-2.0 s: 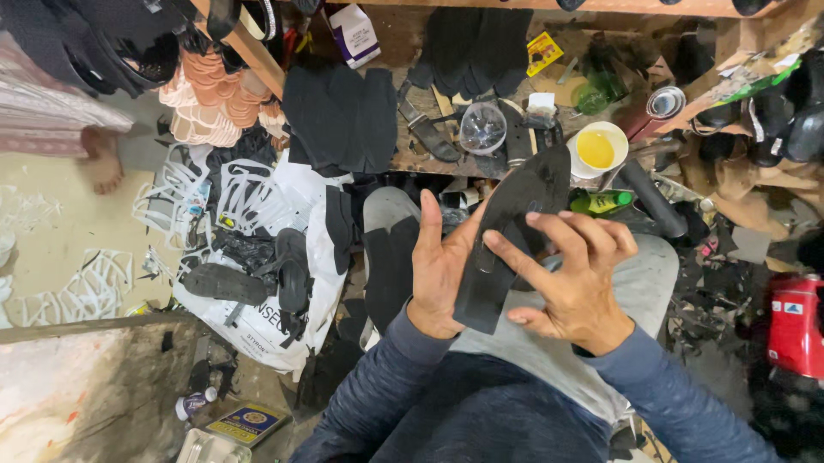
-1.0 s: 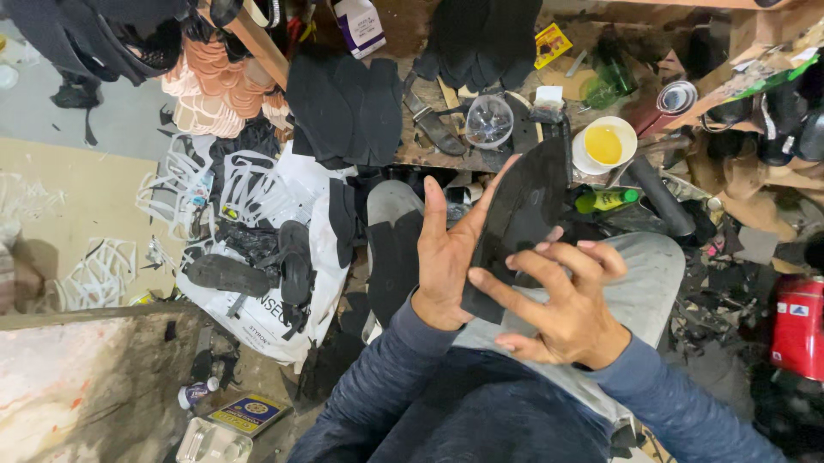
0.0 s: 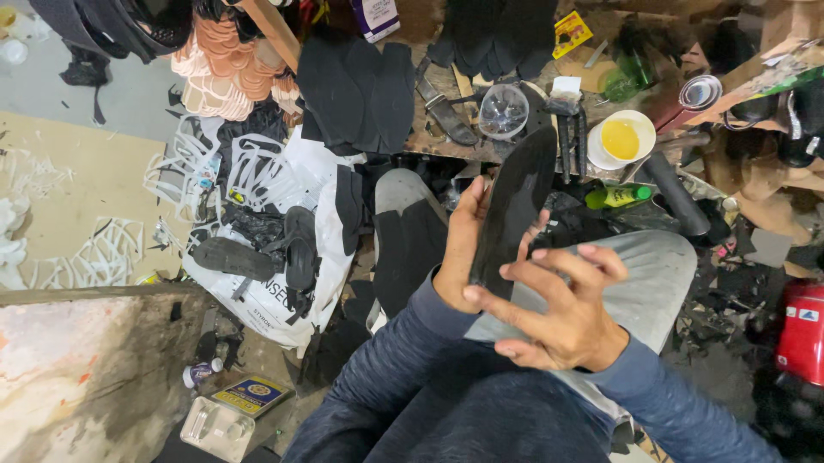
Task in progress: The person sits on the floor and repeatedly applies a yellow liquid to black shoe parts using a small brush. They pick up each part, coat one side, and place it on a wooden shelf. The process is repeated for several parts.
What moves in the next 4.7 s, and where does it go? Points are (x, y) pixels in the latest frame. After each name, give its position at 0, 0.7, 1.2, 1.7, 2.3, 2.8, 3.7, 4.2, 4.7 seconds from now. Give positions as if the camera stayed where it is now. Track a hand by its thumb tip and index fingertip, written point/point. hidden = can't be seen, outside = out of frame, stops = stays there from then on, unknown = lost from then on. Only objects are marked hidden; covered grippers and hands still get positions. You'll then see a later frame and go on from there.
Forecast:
black shoe sole: (512, 210) (480, 209) (502, 186) (522, 195) (514, 180) (509, 173) (484, 171) (496, 183) (489, 183)
left hand: (478, 178)/(515, 178) (443, 188)/(479, 165) (451, 180)/(481, 167) (463, 187)/(499, 161) (457, 173)/(495, 136) (462, 167)/(497, 163) (438, 161)/(472, 114) (449, 185)/(482, 143) (448, 191)/(475, 146)
right hand: (500, 347)/(481, 288) (592, 151)/(617, 140) (588, 209)/(604, 171) (579, 216)/(557, 175) (549, 265)/(525, 238) (512, 279)/(477, 274) (510, 285)/(443, 285) (536, 229)/(481, 197) (551, 213)/(496, 183)

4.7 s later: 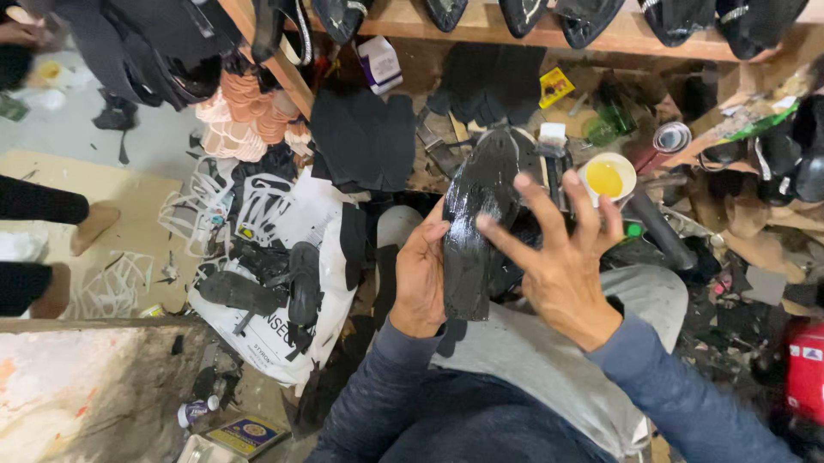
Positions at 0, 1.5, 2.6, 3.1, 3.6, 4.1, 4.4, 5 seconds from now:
black shoe sole: (482, 219) (471, 204) outside (547, 29) outside outside outside outside
left hand: (444, 226)/(468, 186) (428, 214)/(453, 174) outside (504, 8)/outside outside outside outside outside
right hand: (540, 246)/(487, 218) (514, 286)/(455, 290) (595, 299)/(606, 267) (628, 318)/(641, 293) (609, 316)/(620, 291) (619, 314)/(632, 288) (608, 312)/(619, 286) (606, 307)/(617, 279)

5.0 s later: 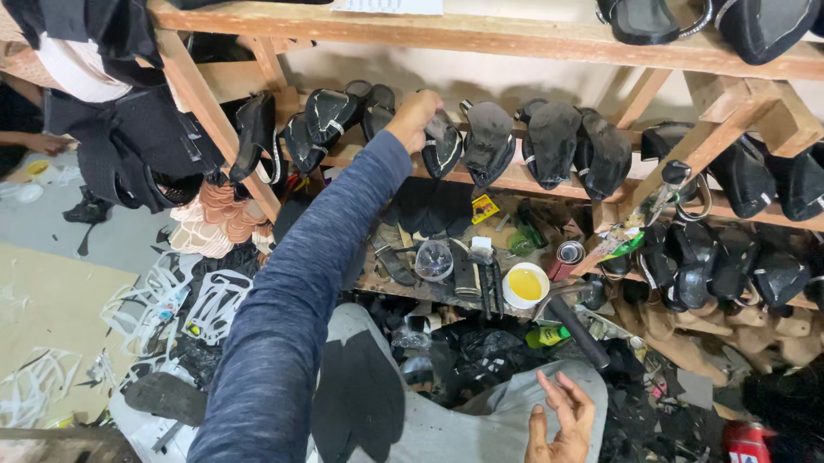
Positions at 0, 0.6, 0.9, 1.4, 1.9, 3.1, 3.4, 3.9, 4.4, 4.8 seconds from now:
black shoe sole: (442, 132) hidden hidden hidden (454, 161) hidden hidden hidden hidden hidden
black shoe sole: (377, 392) (377, 392) (377, 392) (372, 387) (355, 402) (415, 307) (413, 304) (414, 309) (394, 324) (399, 365)
left hand: (446, 91)/(446, 95) (334, 331)/(337, 310) (340, 409)/(337, 395) (348, 401)/(355, 384) (350, 369)/(376, 352) (379, 289)/(426, 266) (376, 289)/(420, 265) (376, 290)/(421, 269) (351, 302)/(381, 269) (377, 355)/(424, 339)
right hand: (539, 410)/(544, 381) (500, 400)/(496, 368) (423, 403)/(416, 363) (361, 448)/(400, 353) (514, 312)/(538, 282) (449, 403)/(425, 365) (454, 401)/(426, 360) (448, 416)/(402, 387) (413, 423)/(432, 309) (485, 345)/(471, 300)

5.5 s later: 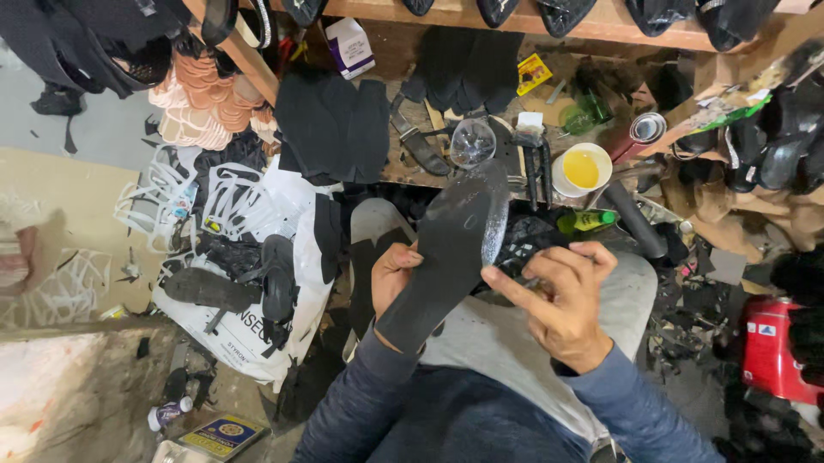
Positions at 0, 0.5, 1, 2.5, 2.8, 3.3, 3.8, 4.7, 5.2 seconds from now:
black shoe sole: (447, 255) (451, 258) (485, 234) (472, 196) (466, 189) (452, 181) (437, 251) (452, 268) (452, 257)
left hand: (410, 256)/(442, 225) (425, 247)/(446, 235) (452, 233)/(477, 215) (440, 196)/(473, 181) (440, 202)/(465, 139) (424, 187)/(438, 134) (405, 218)/(458, 194) (409, 241)/(477, 195) (404, 239)/(470, 187)
right hand: (531, 282)/(497, 264) (560, 181)/(578, 182) (544, 258)/(530, 215) (506, 308)/(447, 301) (506, 309)/(453, 275) (488, 321)/(448, 289) (539, 238)/(554, 160) (531, 264)/(519, 212) (513, 286)/(482, 253)

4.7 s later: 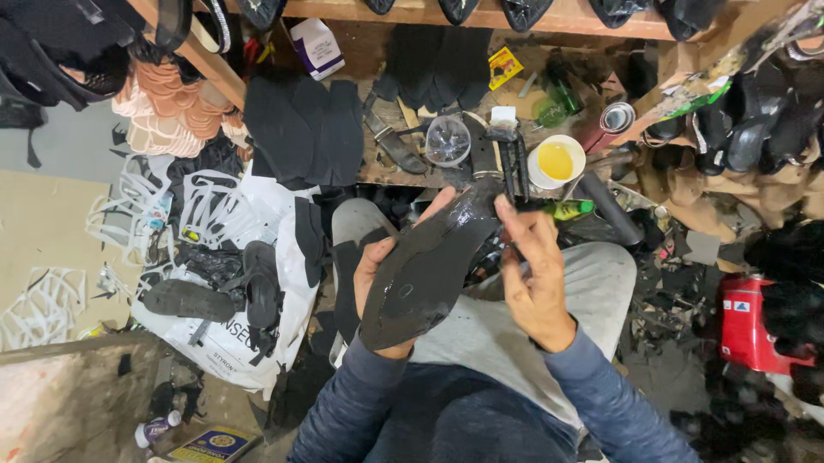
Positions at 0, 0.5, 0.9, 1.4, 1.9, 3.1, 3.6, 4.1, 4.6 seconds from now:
black shoe sole: (427, 268) (420, 260) (422, 251) (418, 235) (415, 232) (408, 248) (366, 203) outside outside
left hand: (382, 243)/(449, 192) (377, 241)/(441, 185) (374, 230)/(435, 172) (378, 223)/(427, 160) (384, 217)/(431, 166) (378, 230)/(417, 180) (324, 177)/(367, 166) outside outside
right hand: (507, 258)/(491, 207) (490, 281)/(456, 251) (494, 274)/(466, 247) (478, 296)/(419, 274) (475, 266)/(414, 256) (468, 255)/(411, 239) (526, 227)/(514, 178) (543, 266)/(554, 226) (542, 281)/(548, 244)

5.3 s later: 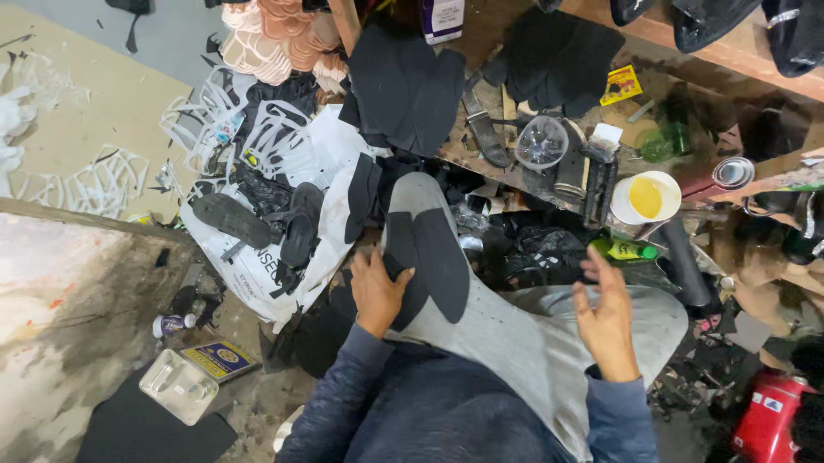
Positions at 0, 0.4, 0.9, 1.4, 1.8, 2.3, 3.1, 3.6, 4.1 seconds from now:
black shoe sole: (404, 268) (412, 277) (536, 250) (613, 208) (614, 204) (597, 191) (536, 236) (564, 256) (556, 250)
left hand: (408, 272)/(374, 247) (399, 268)/(404, 235) (491, 212)/(543, 195) (543, 169)/(618, 160) (533, 165)/(612, 152) (524, 160)/(593, 143) (492, 162)/(528, 135) (497, 217)/(572, 187) (492, 215)/(537, 211)
right hand: (578, 288)/(592, 247) (614, 207)/(649, 193) (660, 195)/(667, 203) (591, 276)/(613, 223) (605, 283)/(597, 223) (588, 285)/(559, 228) (538, 316)/(592, 200) (629, 268)/(629, 212) (611, 265)/(591, 231)

